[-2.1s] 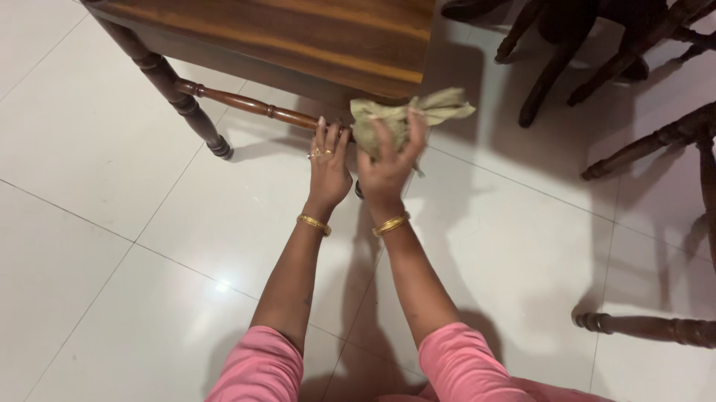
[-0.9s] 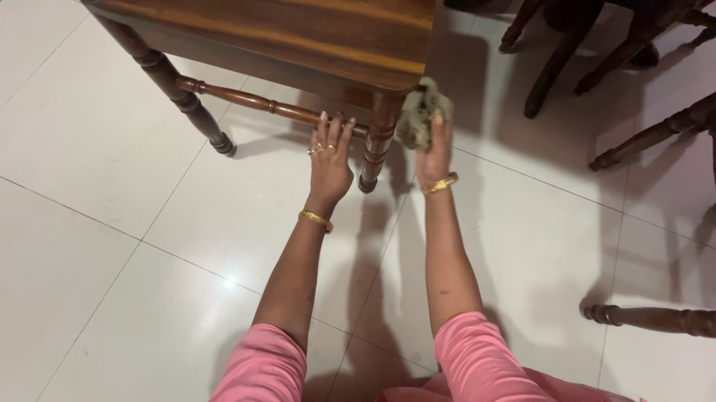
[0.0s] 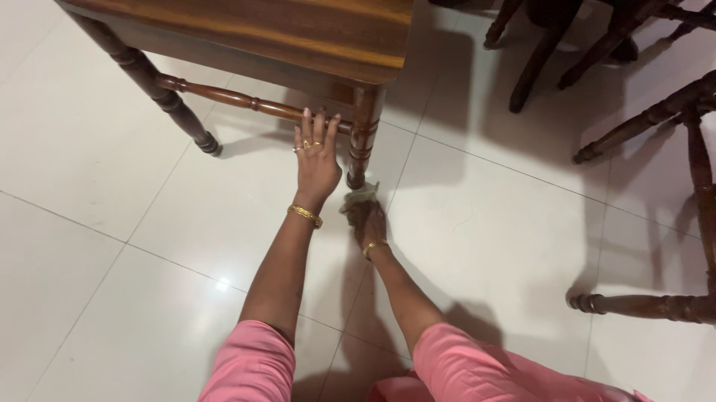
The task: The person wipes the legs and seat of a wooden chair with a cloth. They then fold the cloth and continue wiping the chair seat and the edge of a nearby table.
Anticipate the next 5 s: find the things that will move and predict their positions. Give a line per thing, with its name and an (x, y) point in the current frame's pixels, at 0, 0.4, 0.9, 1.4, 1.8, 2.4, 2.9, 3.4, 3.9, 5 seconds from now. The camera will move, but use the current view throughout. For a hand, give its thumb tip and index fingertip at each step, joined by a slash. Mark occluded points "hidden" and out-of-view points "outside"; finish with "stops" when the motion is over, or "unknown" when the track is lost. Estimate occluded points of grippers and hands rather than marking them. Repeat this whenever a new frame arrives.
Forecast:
olive-green cloth: (360, 201) (414, 96) (373, 146) (364, 192) (420, 100) (404, 11) outside outside outside outside
left hand: (324, 156)/(336, 115) (322, 156)/(336, 114) (329, 151)/(335, 118) (318, 159)/(332, 117) (314, 142)/(322, 117) outside outside outside outside (189, 39)/outside
right hand: (364, 206)/(369, 200) (395, 119)/(418, 98) (354, 165)/(354, 152) (366, 203)/(362, 183) (404, 123)/(427, 97) (399, 33)/(400, 1) outside (258, 6)/outside outside outside

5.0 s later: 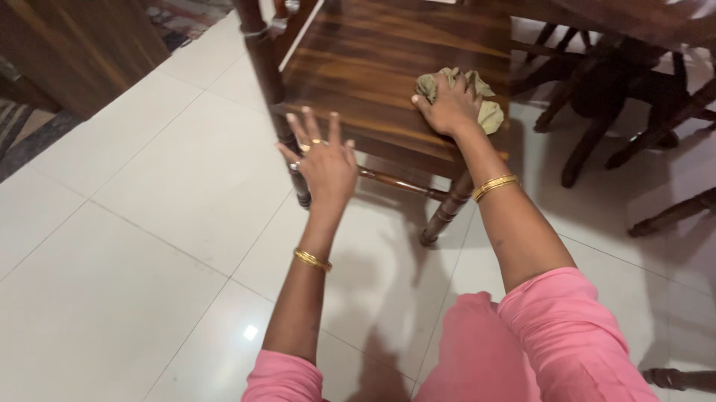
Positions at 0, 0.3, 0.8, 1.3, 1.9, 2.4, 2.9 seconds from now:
olive-green cloth: (461, 97) (401, 90) (338, 94) (373, 119) (491, 158) (473, 106) (479, 151)
left hand: (350, 143)/(333, 115) (276, 152)/(248, 125) (291, 147)/(270, 117) (329, 147)/(312, 115) (391, 159)/(380, 122) (409, 148)/(406, 108) (423, 155)/(420, 117)
right hand: (414, 99)/(435, 74) (349, 93)/(373, 68) (296, 111)/(306, 79) (358, 135)/(340, 121) (493, 186)/(473, 165) (427, 118)/(442, 90) (468, 184)/(453, 156)

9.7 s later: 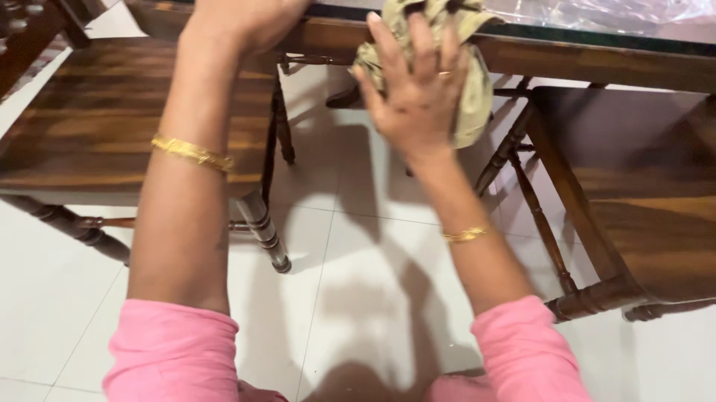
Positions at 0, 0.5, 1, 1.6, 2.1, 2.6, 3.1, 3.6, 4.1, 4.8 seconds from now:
olive-green cloth: (434, 65) (575, 60) (368, 53) (320, 55) (328, 61) (423, 59) (321, 68) (495, 74) (344, 52) (623, 83)
right hand: (356, 72)/(378, 22) (502, 36)/outside (313, 74)/(315, 24) (263, 74)/(256, 25) (277, 98)/(260, 44) (364, 68)/(378, 33) (289, 68)/(254, 41) (436, 79)/(474, 44) (326, 79)/(293, 52) (551, 104)/(604, 51)

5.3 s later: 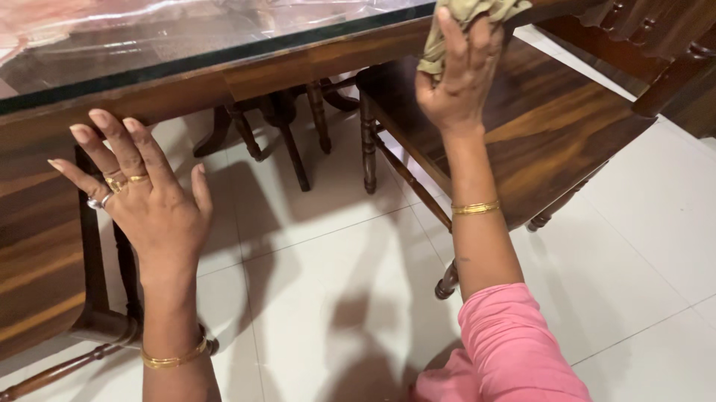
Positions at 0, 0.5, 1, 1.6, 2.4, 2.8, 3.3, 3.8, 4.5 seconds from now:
olive-green cloth: (468, 29) (456, 46) (419, 42) (420, 44) (551, 31) (445, 47) (504, 31) (296, 73) (307, 71)
left hand: (197, 179)/(127, 129) (202, 173)/(136, 117) (197, 172)/(139, 118) (203, 174)/(147, 130) (210, 179)/(154, 119) (227, 177)/(169, 111) (166, 167)/(82, 115) (172, 181)/(83, 116) (73, 220)/outside
right hand: (427, 58)/(446, 17) (409, 65)/(457, 23) (387, 71)/(383, 34) (380, 73)/(394, 23) (544, 32)/outside (399, 78)/(446, 23) (475, 66)/outside (289, 124)/(249, 67) (283, 108)/(282, 58)

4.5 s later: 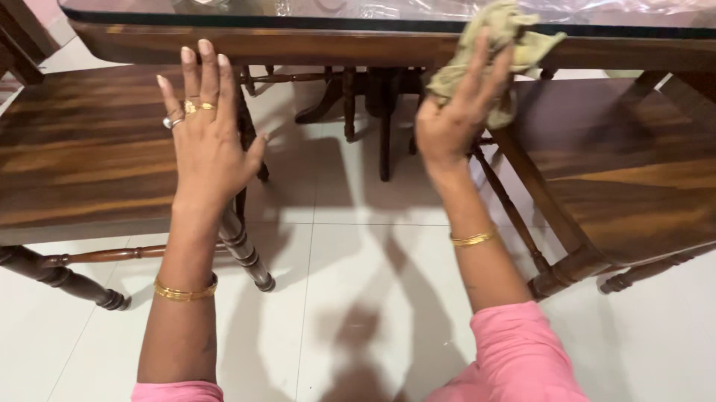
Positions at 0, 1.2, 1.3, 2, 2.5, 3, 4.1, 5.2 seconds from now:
olive-green cloth: (494, 58) (256, 61) (238, 68) (347, 61) (167, 74) (305, 87) (189, 71) (387, 67)
left hand: (264, 134)/(219, 55) (186, 123)/(150, 55) (180, 121)/(124, 53) (179, 128)/(140, 55) (98, 110)/(15, 57) (115, 125)/(43, 63) (134, 119)/(51, 70) (290, 119)/(294, 62)
right hand: (449, 89)/(485, 40) (243, 93)/(196, 38) (217, 88)/(159, 35) (321, 92)/(291, 32) (153, 108)/(111, 70) (266, 109)/(243, 94) (80, 88)/(63, 63) (381, 83)/(358, 59)

